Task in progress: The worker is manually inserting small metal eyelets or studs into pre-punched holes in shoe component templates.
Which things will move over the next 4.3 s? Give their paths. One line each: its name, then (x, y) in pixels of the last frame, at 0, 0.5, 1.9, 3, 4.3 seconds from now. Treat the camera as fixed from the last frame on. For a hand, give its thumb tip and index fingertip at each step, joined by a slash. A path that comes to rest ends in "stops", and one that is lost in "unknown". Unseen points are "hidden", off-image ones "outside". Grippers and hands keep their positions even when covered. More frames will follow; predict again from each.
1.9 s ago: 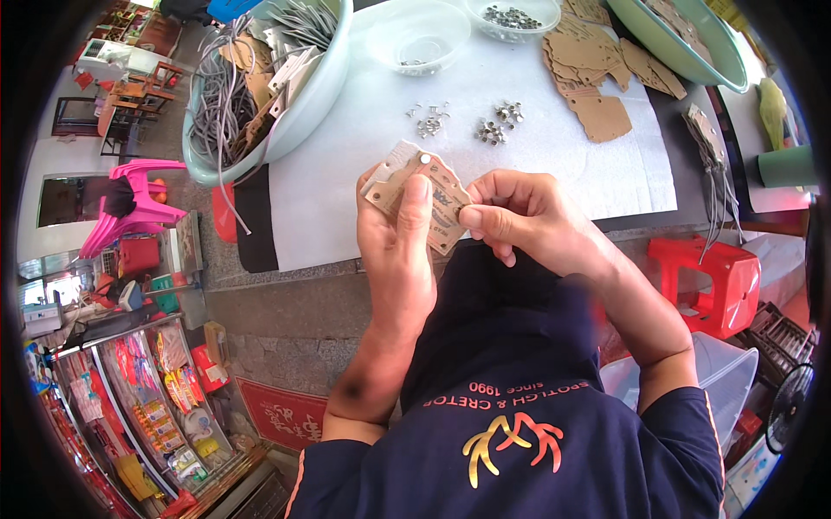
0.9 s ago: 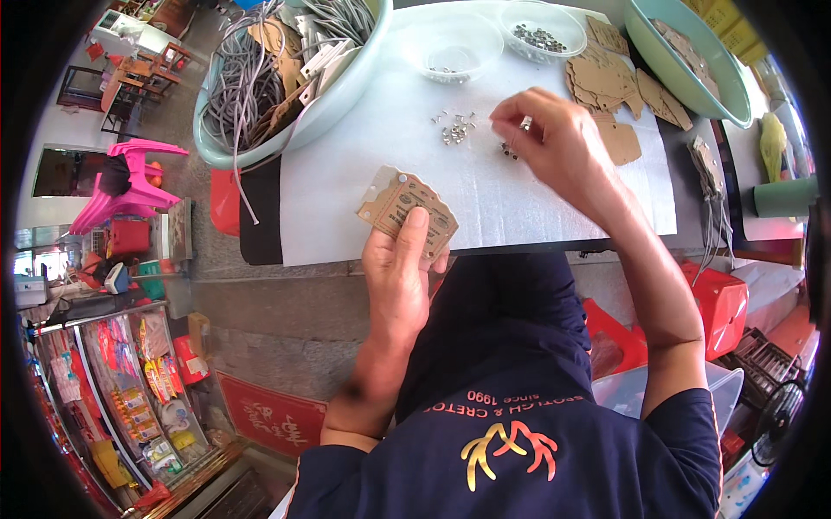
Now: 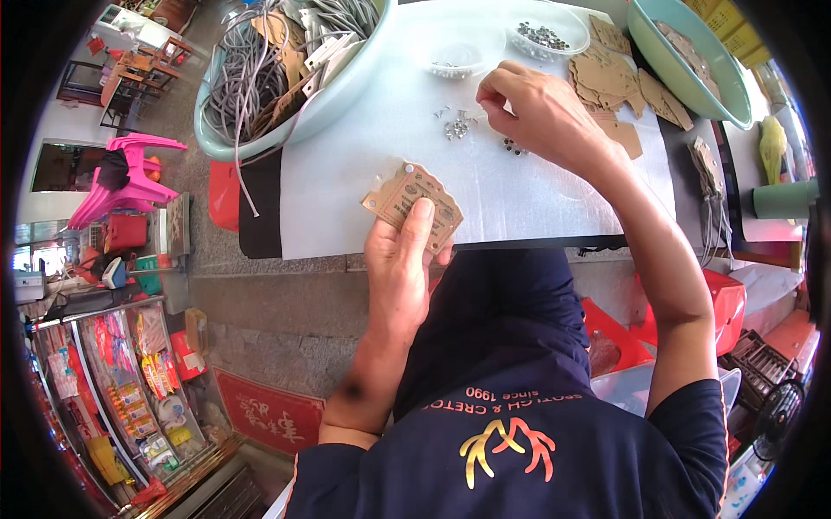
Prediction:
brown printed cardboard tag with translucent backing: (412, 205) (429, 191) (439, 193) (444, 193) (441, 187)
small silver rivet pin: (478, 104) (473, 175) (481, 180) (485, 186) (478, 191)
left hand: (421, 200)/(430, 180) (444, 201)/(445, 169) (453, 205)/(456, 174) (455, 205)/(464, 179) (454, 196)/(455, 170)
right hand: (493, 102)/(493, 95) (481, 170)/(477, 182) (488, 182)/(477, 196) (489, 188)/(480, 204) (486, 196)/(472, 195)

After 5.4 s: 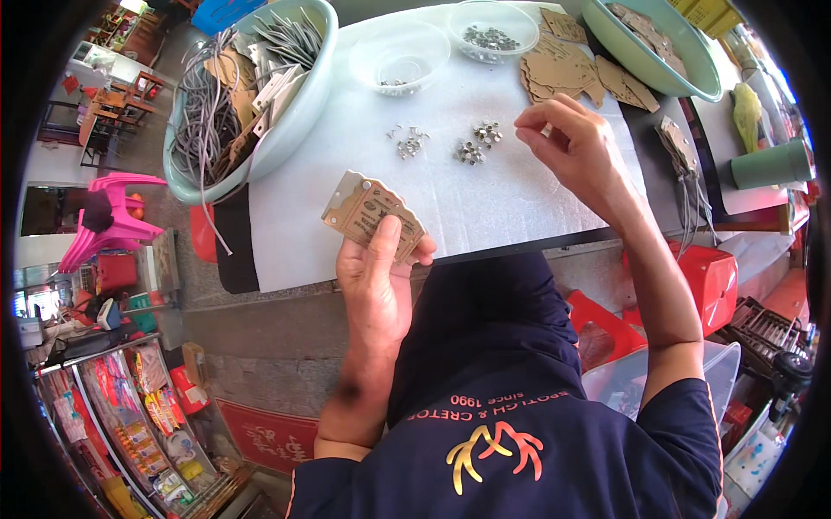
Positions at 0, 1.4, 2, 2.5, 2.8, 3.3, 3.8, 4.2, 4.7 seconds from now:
brown printed cardboard tag with translucent backing: (374, 215) (393, 202) (405, 199) (407, 200) (407, 199) (409, 203) (387, 192) (359, 196) (361, 197)
small silver rivet cap: (517, 127) (505, 182) (449, 200) (447, 203) (446, 202) (454, 195) (463, 156) (475, 87) hidden
left hand: (386, 220)/(391, 196) (412, 212)/(408, 183) (432, 214)/(428, 184) (439, 215)/(430, 184) (438, 214)/(429, 182) (435, 220)/(426, 187) (411, 196)/(406, 167) (384, 202)/(379, 176) (382, 203)/(382, 179)
right hand: (529, 136)/(528, 126) (517, 187)/(520, 180) (458, 210)/(464, 202) (459, 211)/(465, 204) (458, 210)/(467, 202) (460, 200)/(460, 194) (473, 171)/(467, 162) (487, 79)/(490, 83) (489, 90)/(493, 89)

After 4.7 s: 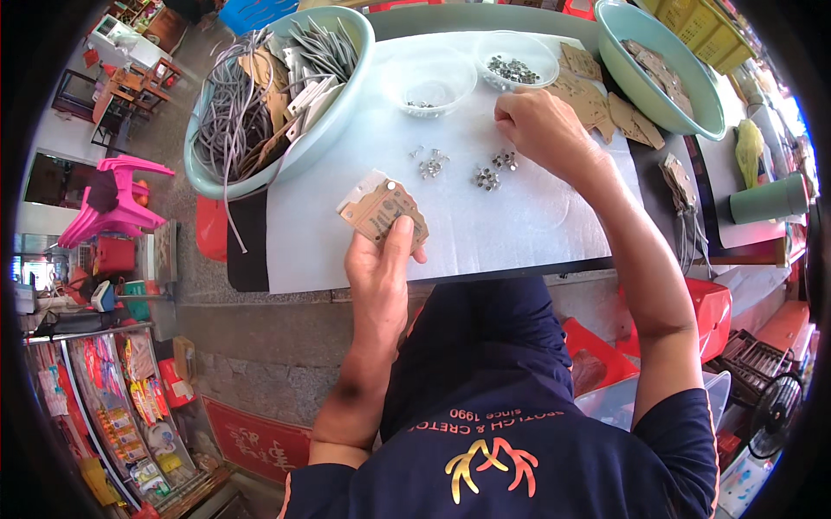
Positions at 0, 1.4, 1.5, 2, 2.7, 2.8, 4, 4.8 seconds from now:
brown printed cardboard tag with translucent backing: (383, 210) (417, 210) (416, 210) (415, 209) (427, 210) (427, 211) (435, 215) (439, 216)
small silver rivet cap: hidden hidden hidden (522, 205) (469, 214) (466, 215) (472, 216) (471, 220)
left hand: (403, 218)/(404, 196) (436, 216)/(435, 191) (435, 215)/(432, 190) (436, 219)/(434, 190) (452, 223)/(449, 197) (453, 225)/(449, 197) (462, 232)/(457, 208) (465, 232)/(459, 205)
right hand: (509, 120)/(512, 119) (540, 211)/(542, 204) (544, 209)/(545, 202) (534, 208)/(535, 200) (483, 222)/(487, 220) (477, 225)/(481, 223) stops

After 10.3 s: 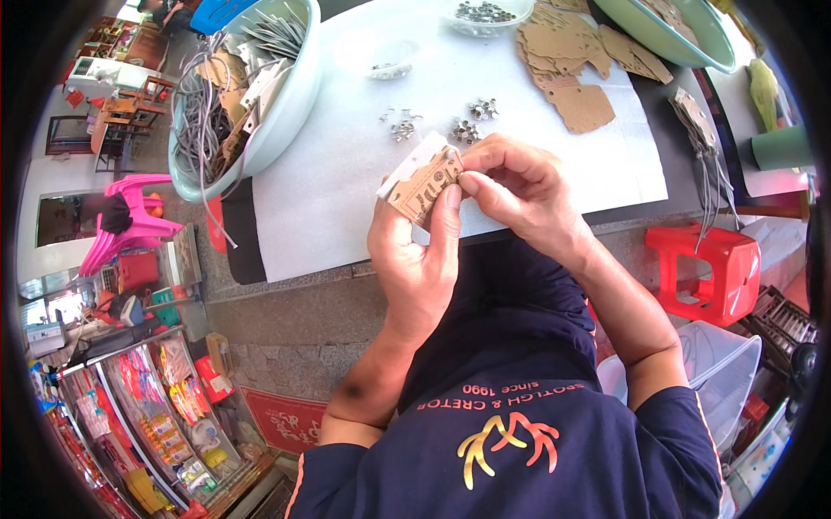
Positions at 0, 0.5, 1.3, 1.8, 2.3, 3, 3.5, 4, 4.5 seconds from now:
brown printed cardboard tag with translucent backing: (422, 178) (428, 177) (395, 165) (390, 176) (369, 204) (352, 203) (349, 198) (345, 183) (363, 177)
small silver rivet cap: (460, 174) (450, 168) (435, 158) (424, 164) (396, 192) (373, 189) (368, 181) (368, 162) (389, 160)
small silver rivet pin: hidden hidden hidden hidden hidden (417, 112) (429, 102) (422, 184) (429, 183)
left hand: (449, 191)/(439, 165) (457, 196)/(451, 167) (396, 180)/(410, 148) (415, 206)/(417, 182) (401, 226)/(410, 215) (383, 222)/(390, 211) (379, 216)/(391, 206) (377, 206)/(383, 186) (393, 204)/(402, 181)
right hand: (464, 184)/(459, 173) (473, 190)/(474, 176) (455, 182)/(449, 192) (451, 187)/(447, 207) (433, 220)/(436, 215) (431, 108)/(437, 101) (443, 100)/(451, 96) (435, 183)/(438, 181) (426, 192)/(427, 196)

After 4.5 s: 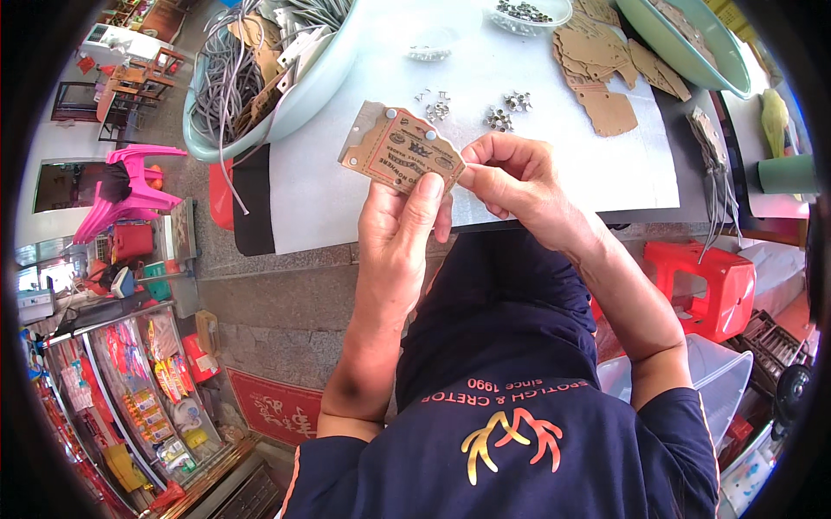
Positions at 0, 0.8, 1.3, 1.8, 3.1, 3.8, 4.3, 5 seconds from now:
brown printed cardboard tag with translucent backing: (400, 149) (413, 145) (401, 176) (420, 175) (413, 163) (421, 161) (425, 167) (425, 170)
small silver rivet cap: (430, 135) (446, 133) (427, 150) (436, 157) (430, 144) (442, 140) (450, 146) (449, 149)
small silver rivet cap: hidden hidden hidden hidden (529, 106) (479, 177) stops
left hand: (430, 178)/(439, 158) (445, 178)/(447, 147) (439, 187)/(425, 152) (456, 189)/(457, 166) (454, 182)/(451, 161) (467, 178)/(458, 155) (465, 185)/(467, 166) (466, 185)/(466, 164)
right hand: (463, 172)/(460, 177) (479, 164)/(464, 180) (471, 162)/(463, 183) (480, 179)/(483, 187) (545, 109)/(548, 102) (492, 185)/(500, 180) stops

